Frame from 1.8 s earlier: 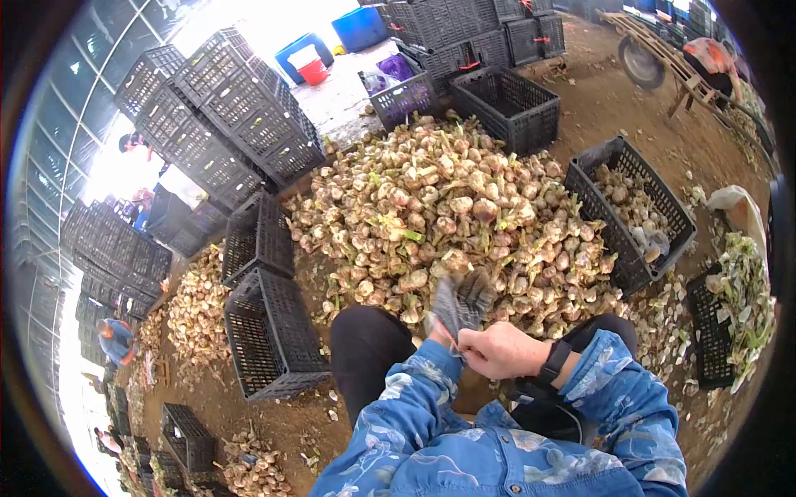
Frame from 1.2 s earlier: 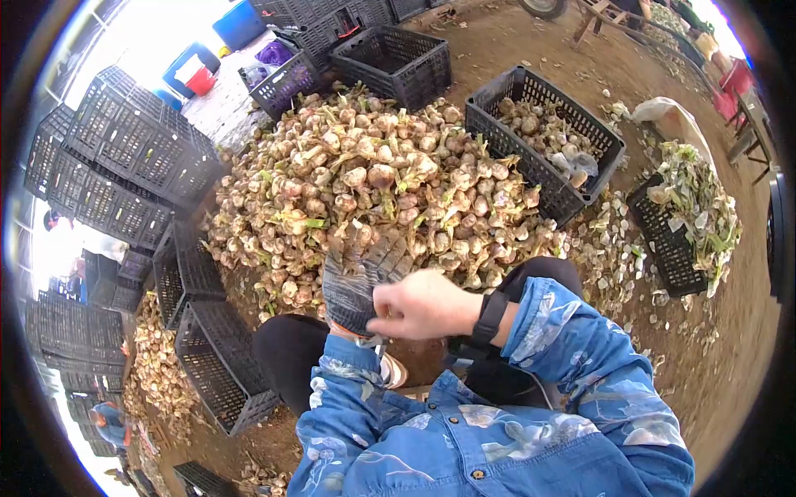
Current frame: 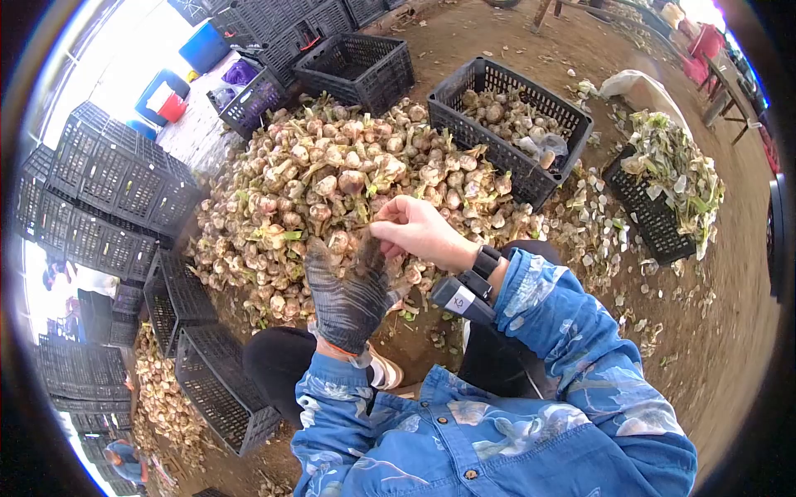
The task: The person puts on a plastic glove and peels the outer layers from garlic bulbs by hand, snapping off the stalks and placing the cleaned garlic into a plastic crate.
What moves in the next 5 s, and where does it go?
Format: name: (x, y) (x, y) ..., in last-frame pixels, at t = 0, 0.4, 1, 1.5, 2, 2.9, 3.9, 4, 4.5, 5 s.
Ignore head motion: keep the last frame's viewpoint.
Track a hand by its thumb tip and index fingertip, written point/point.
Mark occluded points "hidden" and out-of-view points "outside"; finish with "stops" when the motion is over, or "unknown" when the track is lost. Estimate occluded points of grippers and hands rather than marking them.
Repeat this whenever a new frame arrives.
clear plastic glove: (546, 147) (546, 147) (546, 147) (546, 147) (546, 147) (546, 147) (541, 141) (540, 140) (524, 106) (438, 224)
left hand: (314, 250)/(376, 231) (330, 244)/(375, 233) (303, 229)/(389, 199) (404, 173)/(498, 197) (485, 164)/(546, 192) (475, 166)/(509, 160) (362, 211)/(379, 215) (368, 209)/(384, 215) (447, 186)/(429, 170) (399, 200)/(381, 192)
right hand: (373, 225)/(380, 224) (370, 253)/(381, 246) (487, 210)/(482, 205) (558, 245)/(571, 208) (601, 203)/(587, 205) (507, 327)/(512, 316) (555, 143)/(565, 146) (555, 141)/(563, 145) (535, 96)/(527, 89) (467, 169)/(465, 155)

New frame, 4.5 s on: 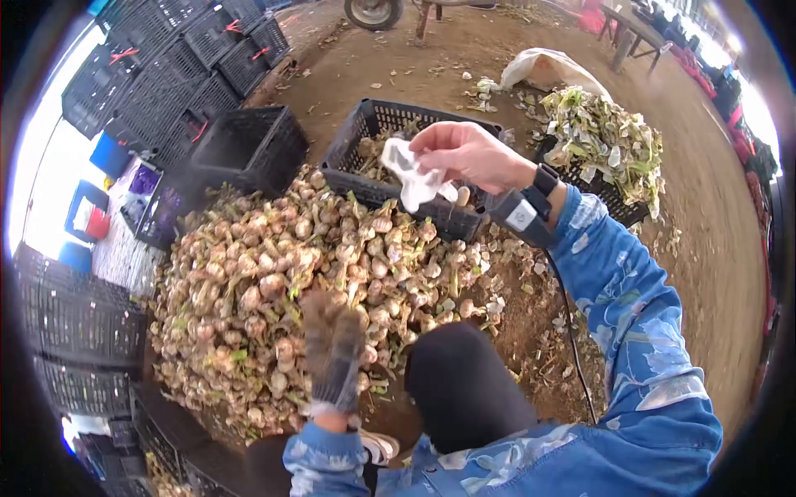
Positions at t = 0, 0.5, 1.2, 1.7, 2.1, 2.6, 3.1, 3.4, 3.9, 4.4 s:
clear plastic glove: (414, 174) (354, 373) (330, 383) (344, 375) (345, 383) (385, 374) (393, 424) (386, 392) (380, 398) (388, 388)
left hand: (351, 315)/(329, 293) (304, 361)/(284, 352) (339, 419)/(325, 417) (382, 407)/(364, 408) (399, 418)/(383, 420) (434, 439)/(417, 427) (331, 436)/(318, 421) (309, 412)/(316, 401) (367, 474)/(300, 462) (444, 450)/(431, 438)
right hand: (423, 162)/(413, 153) (349, 349)/(340, 336) (332, 377)/(315, 376) (329, 376)/(319, 384) (348, 348)/(301, 374) (362, 390)/(343, 363) (420, 415)/(321, 377) (382, 393)/(320, 379) (397, 334)/(310, 371) (357, 441)/(316, 406)

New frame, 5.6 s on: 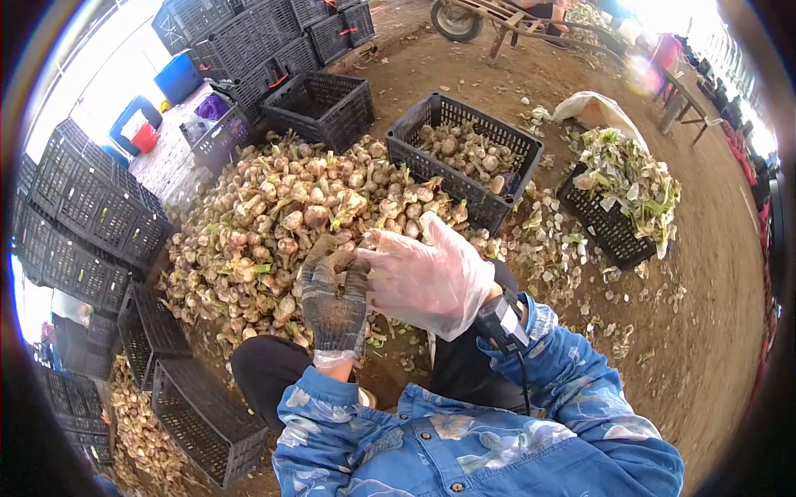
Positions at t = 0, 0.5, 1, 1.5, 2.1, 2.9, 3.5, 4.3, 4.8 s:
clear plastic glove: (427, 278) (424, 281) (421, 273) (403, 271) (389, 302) (382, 309) (380, 287) (373, 287) (380, 303)
left hand: (359, 266)/(346, 253) (362, 260)/(354, 245) (322, 259)/(323, 244) (362, 291)/(371, 288) (332, 275)/(344, 272) (323, 266)/(336, 263) (408, 336)/(387, 324) (404, 341)/(396, 328) (418, 353)/(415, 333)
right hand: (430, 214)/(371, 234) (425, 219)/(370, 245) (432, 207)/(361, 239) (418, 216)/(367, 238) (404, 251)/(350, 277) (369, 325)/(347, 305) (381, 279)/(359, 260) (396, 296)/(377, 293) (350, 332)/(335, 284)

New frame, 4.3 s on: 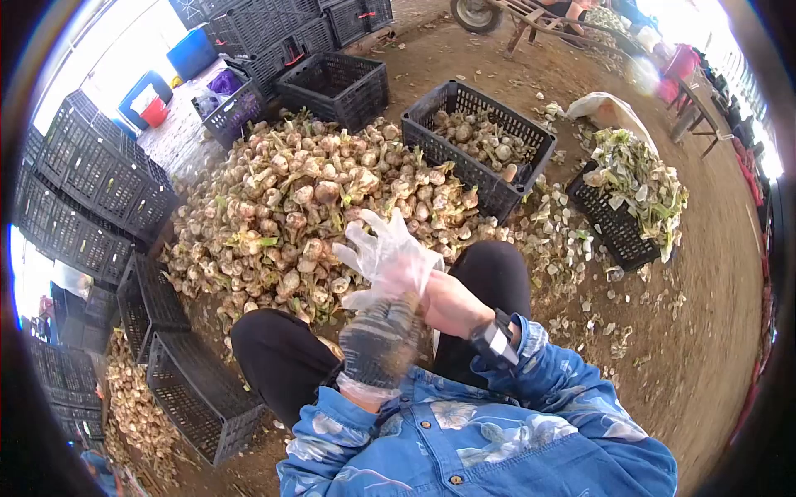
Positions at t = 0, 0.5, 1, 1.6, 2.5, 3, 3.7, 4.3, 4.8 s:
clear plastic glove: (387, 258) (393, 274) (406, 279) (423, 255) (485, 182) (541, 158) (548, 142) (514, 249) (454, 301)
gray knit work glove with orange cuff: hidden hidden hidden hidden (551, 138) (520, 159) (517, 124) (475, 234) (387, 311)
left hand: (415, 314)/(408, 300) (429, 327)/(427, 306) (456, 348)/(458, 331) (436, 315)/(427, 303) (468, 244)/(459, 230) (421, 232)/(416, 227) (414, 244)/(416, 231) (440, 239)/(430, 218) (325, 283)/(378, 267)
right hand: (409, 269)/(389, 265) (361, 302)/(349, 251) (357, 306)/(346, 245) (426, 197)/(368, 206) (457, 136)/(441, 137) (531, 159)/(529, 150) (535, 129)/(531, 125) (467, 234)/(456, 209) (414, 288)/(405, 277)

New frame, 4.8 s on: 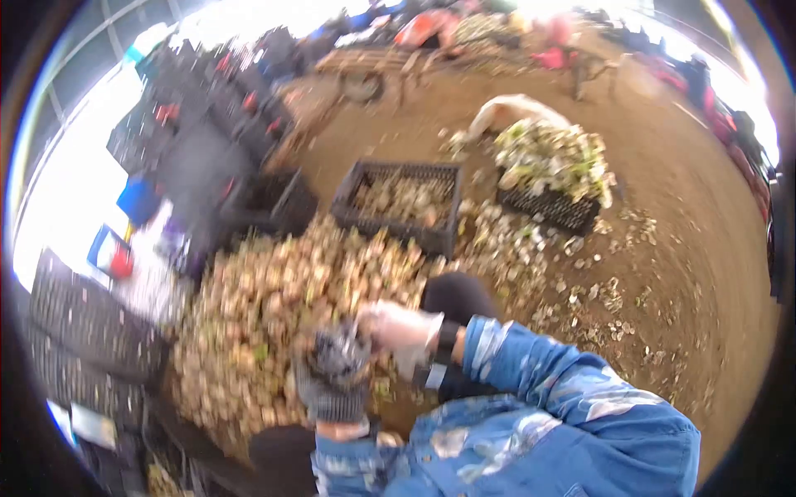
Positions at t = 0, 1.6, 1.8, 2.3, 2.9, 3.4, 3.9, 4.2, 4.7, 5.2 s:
clear plastic glove: (402, 332) (354, 335) (342, 387) (362, 350) (374, 393) (377, 379) (373, 379) (363, 384) hidden hidden
gray knit work glove with orange cuff: (340, 349) (277, 395) (294, 393) (315, 373) (314, 388) (333, 390) (329, 388) (326, 390) (341, 386) (342, 386)
left hand: (294, 346)/(325, 324) (269, 397)/(278, 388) (297, 388)/(302, 384) (321, 389)/(334, 389) (334, 389)/(316, 388) (353, 395)/(334, 387) (354, 394)/(341, 388) (363, 395)/(357, 401) (378, 408)/(374, 412) (386, 412)/(380, 410)
right hand: (367, 334)/(358, 329) (316, 350)/(319, 344) (305, 395)/(311, 379) (325, 353)/(328, 350) (351, 401)/(357, 399) (359, 394)/(347, 384) (303, 382)/(297, 389) (322, 384)/(309, 383) (327, 360)/(318, 385) (334, 367)/(332, 376)

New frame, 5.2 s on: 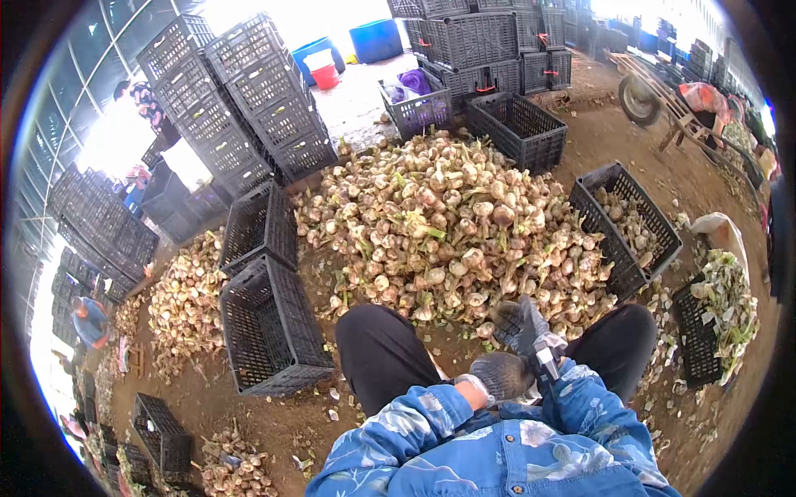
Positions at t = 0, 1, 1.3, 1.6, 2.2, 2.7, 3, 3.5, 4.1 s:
gray knit work glove with orange cuff: (520, 326) (528, 339) (523, 323) (527, 313) (511, 315) (539, 336) (514, 363) (498, 298) (470, 267)
small knife: hidden hidden hidden hidden hidden hidden (497, 369) (484, 289) (433, 249)
left hand: (534, 377)/(523, 370) (540, 345)/(537, 336) (550, 347)/(543, 339) (523, 340)/(509, 326) (537, 374)/(530, 372) (470, 245)/(478, 252) (461, 245)/(468, 252) (469, 266)/(469, 266) (429, 259)/(438, 255)
right hand: (517, 304)/(503, 309) (516, 332)/(498, 329) (539, 319)/(519, 307) (531, 285)/(512, 289) (490, 304)/(488, 306) (527, 339)/(532, 337) (497, 365)/(507, 358) (483, 298)/(484, 291) (441, 262)/(444, 243)

